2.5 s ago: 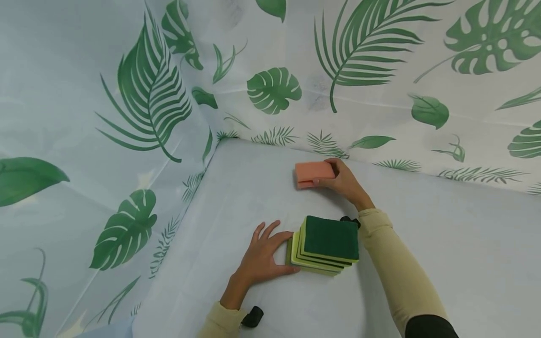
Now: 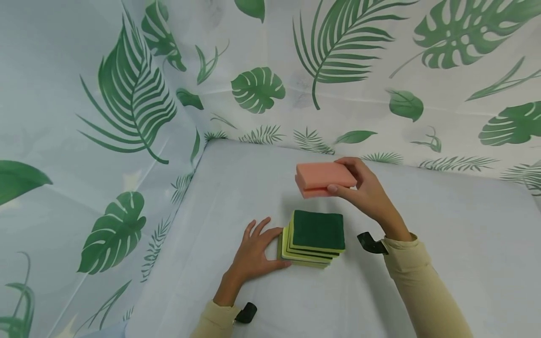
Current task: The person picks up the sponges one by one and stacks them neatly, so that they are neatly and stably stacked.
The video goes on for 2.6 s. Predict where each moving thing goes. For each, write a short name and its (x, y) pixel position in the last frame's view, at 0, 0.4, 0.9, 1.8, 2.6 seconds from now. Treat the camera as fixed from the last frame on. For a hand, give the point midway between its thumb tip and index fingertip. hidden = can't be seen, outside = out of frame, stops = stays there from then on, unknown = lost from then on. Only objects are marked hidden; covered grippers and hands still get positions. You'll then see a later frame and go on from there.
pink sponge: (325, 178) (330, 185) (333, 202) (329, 222) (326, 226)
right hand: (341, 174) (347, 183) (351, 200) (346, 221) (343, 223)

